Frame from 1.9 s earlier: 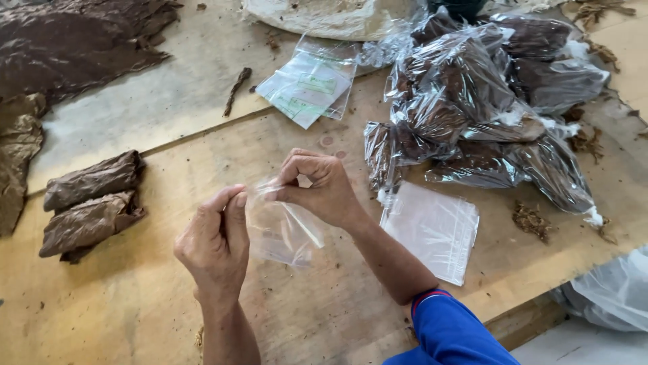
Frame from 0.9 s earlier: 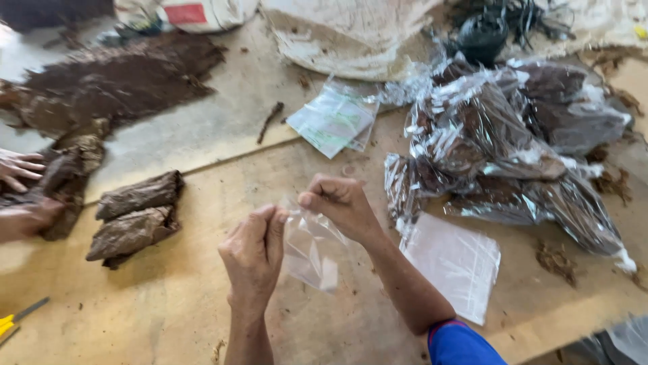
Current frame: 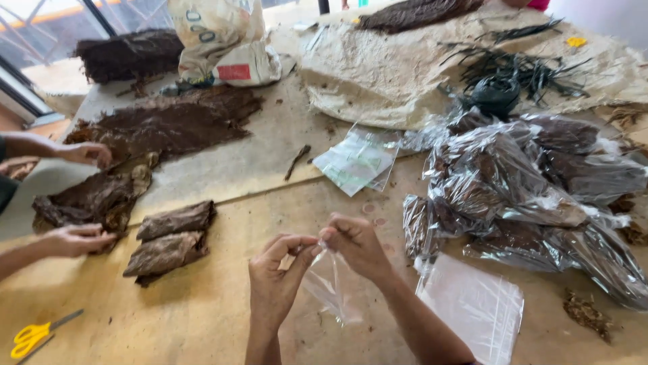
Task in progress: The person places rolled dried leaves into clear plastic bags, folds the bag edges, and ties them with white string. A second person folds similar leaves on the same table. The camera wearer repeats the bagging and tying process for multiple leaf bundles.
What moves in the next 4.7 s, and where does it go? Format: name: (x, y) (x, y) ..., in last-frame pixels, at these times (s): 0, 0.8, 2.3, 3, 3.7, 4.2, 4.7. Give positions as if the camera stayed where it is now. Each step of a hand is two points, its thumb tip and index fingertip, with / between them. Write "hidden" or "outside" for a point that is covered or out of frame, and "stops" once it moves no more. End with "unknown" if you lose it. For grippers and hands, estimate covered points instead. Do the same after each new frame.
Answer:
clear plastic bag: (330, 282) (325, 254) (324, 265) (322, 266) (325, 268) (328, 272) (327, 263)
left hand: (319, 249)/(317, 243) (322, 236)/(308, 228) (317, 248)/(308, 229) (323, 245)/(315, 246) (332, 250)/(318, 251) (343, 262)/(326, 254) (307, 235)/(305, 235)
right hand: (324, 232)/(328, 245) (319, 234)/(321, 230) (328, 234)/(332, 234) (325, 240)/(331, 237) (319, 252)/(321, 238) (327, 243)/(330, 250) (335, 227)/(336, 234)

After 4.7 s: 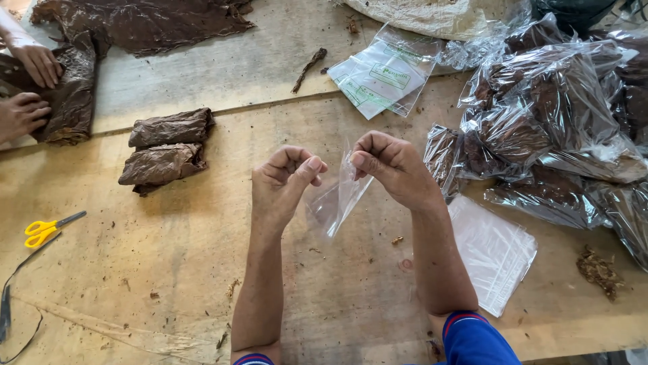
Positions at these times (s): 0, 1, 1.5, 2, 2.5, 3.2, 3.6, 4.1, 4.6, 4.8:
clear plastic bag: (339, 195) (336, 204) (334, 198) (330, 182) (326, 190) (338, 134) (339, 147) (316, 153) (334, 168) (337, 166)
left hand: (319, 161)/(316, 160) (334, 175)/(330, 168) (324, 169)/(327, 173) (305, 159)/(304, 160) (313, 162)/(313, 162) (343, 164)/(327, 163) (304, 161)/(295, 160) (302, 148)/(295, 139) (320, 162)/(325, 160) (319, 164)/(323, 170)
right hand: (354, 154)/(353, 162) (336, 168)/(339, 173) (344, 160)/(345, 167) (354, 134)/(353, 148) (326, 166)/(324, 157) (328, 162)/(325, 138) (377, 131)/(365, 130) (339, 135)/(335, 139) (339, 198)/(347, 186) (360, 163)/(355, 179)

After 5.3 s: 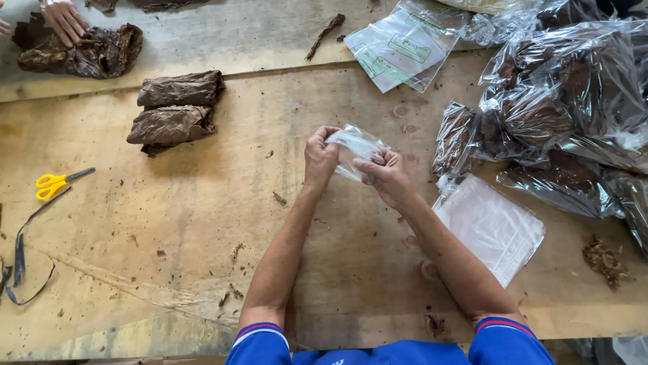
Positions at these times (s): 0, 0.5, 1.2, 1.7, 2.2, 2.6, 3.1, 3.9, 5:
clear plastic bag: (356, 152) (373, 146) (352, 140) (370, 131) (384, 133) (374, 134) (383, 132) (348, 115) (338, 134)
rolled dried leaf bundle: (171, 127) (171, 127) (171, 127) (175, 126) (209, 138) (212, 153) (288, 165) (335, 164) (342, 155)
left hand: (338, 140)/(345, 132) (363, 146)/(358, 142) (332, 132)/(336, 130) (168, 142)/(161, 121) (223, 160)/(209, 151) (219, 149)/(193, 144) (301, 176)/(292, 140) (348, 154)/(331, 128) (327, 168)/(321, 160)
right hand: (351, 157)/(375, 164) (387, 137)/(384, 140) (363, 139)/(378, 133) (382, 123)/(393, 118) (407, 124)/(414, 113) (382, 133)/(390, 118) (380, 125)/(387, 121) (365, 155)/(363, 147) (342, 186)/(353, 166)

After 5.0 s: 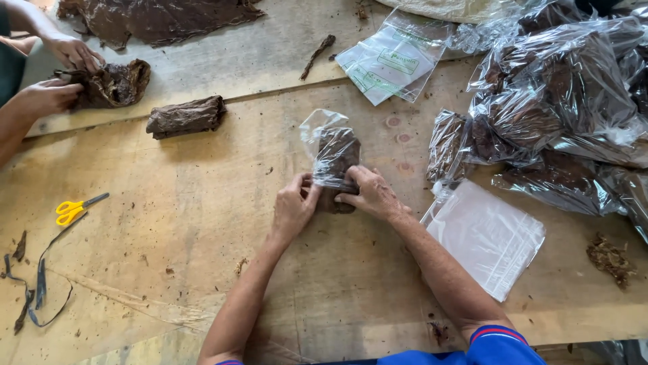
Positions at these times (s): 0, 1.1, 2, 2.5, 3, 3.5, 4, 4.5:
clear plastic bag: (330, 150) (360, 131) (356, 151) (319, 145) (333, 164) (322, 170) (327, 188) (334, 188)
rolled dried leaf bundle: (336, 170) (352, 150) (356, 155) (325, 126) (336, 153) (335, 162) (337, 182) (344, 184)
left hand: (321, 184)/(316, 176) (344, 171)/(336, 172) (343, 176)/(350, 174) (322, 121)/(314, 117) (324, 190)/(310, 158) (321, 187)/(316, 154) (316, 203)/(327, 190) (334, 202)/(324, 190)
right hand: (337, 200)/(347, 180) (351, 169)/(348, 164) (333, 195)/(322, 187) (329, 216)/(320, 209) (362, 135)/(366, 121) (409, 120)/(371, 124) (363, 169)/(374, 151) (361, 188)/(358, 157)

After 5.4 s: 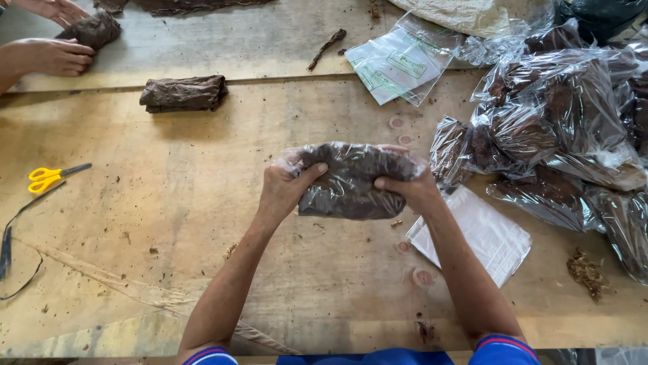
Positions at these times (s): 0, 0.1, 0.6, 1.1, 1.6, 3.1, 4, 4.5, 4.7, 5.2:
clear plastic bag: (349, 180) (345, 177) (344, 191) (347, 164) (350, 147) (344, 175) (353, 185) (319, 229) (324, 234) (363, 234)
rolled dried leaf bundle: (351, 181) (347, 178) (345, 203) (347, 180) (347, 169) (337, 186) (351, 192) (315, 249) (322, 229) (312, 250)
left hand: (328, 166)/(319, 158) (310, 154)/(314, 161) (358, 163)/(349, 142) (327, 140)/(319, 124) (314, 114)/(308, 96) (368, 197)/(356, 160) (367, 171)/(324, 113) (321, 189)/(317, 177) (316, 211)/(311, 195) (364, 211)/(366, 214)
right hand: (364, 188)/(374, 149) (380, 170)/(396, 138) (343, 182)/(338, 163) (369, 143)/(374, 133) (398, 118)/(401, 116) (382, 141)/(358, 137) (386, 126)/(361, 121) (343, 249)/(355, 179) (352, 182)/(327, 151) (227, 245)/(221, 225)

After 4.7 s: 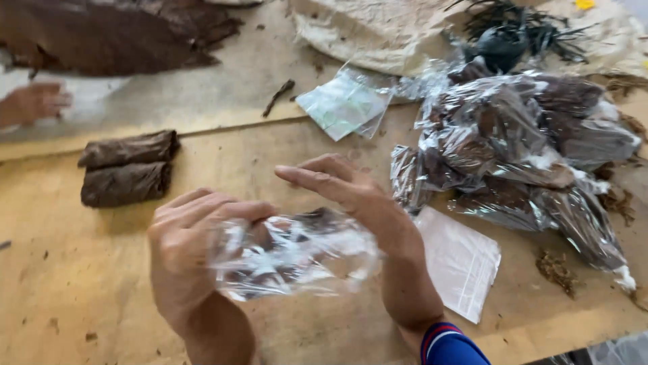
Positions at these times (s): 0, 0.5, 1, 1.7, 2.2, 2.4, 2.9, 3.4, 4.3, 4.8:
clear plastic bag: (292, 253) (332, 243) (279, 283) (300, 272) (307, 248) (297, 243) (325, 174) (356, 224) (351, 186) (310, 225)
rolled dried leaf bundle: (289, 248) (280, 275) (272, 301) (303, 288) (314, 265) (305, 259) (352, 196) (361, 235) (353, 197) (302, 236)
left hand: (279, 227)/(272, 212) (330, 221)/(332, 221) (268, 206)/(260, 190) (282, 180)/(267, 181) (251, 166)/(238, 169) (233, 164)/(218, 169) (274, 145)/(259, 154) (336, 208)/(393, 189) (328, 173)/(311, 184) (372, 195)/(377, 211)
right hand: (313, 196)/(283, 166) (181, 288)/(173, 267) (254, 267)/(263, 261) (256, 254)/(262, 257) (278, 232)/(298, 236) (272, 231)/(273, 231) (321, 183)/(328, 182) (342, 180)/(332, 190) (349, 168)/(351, 159) (390, 211)/(396, 202)

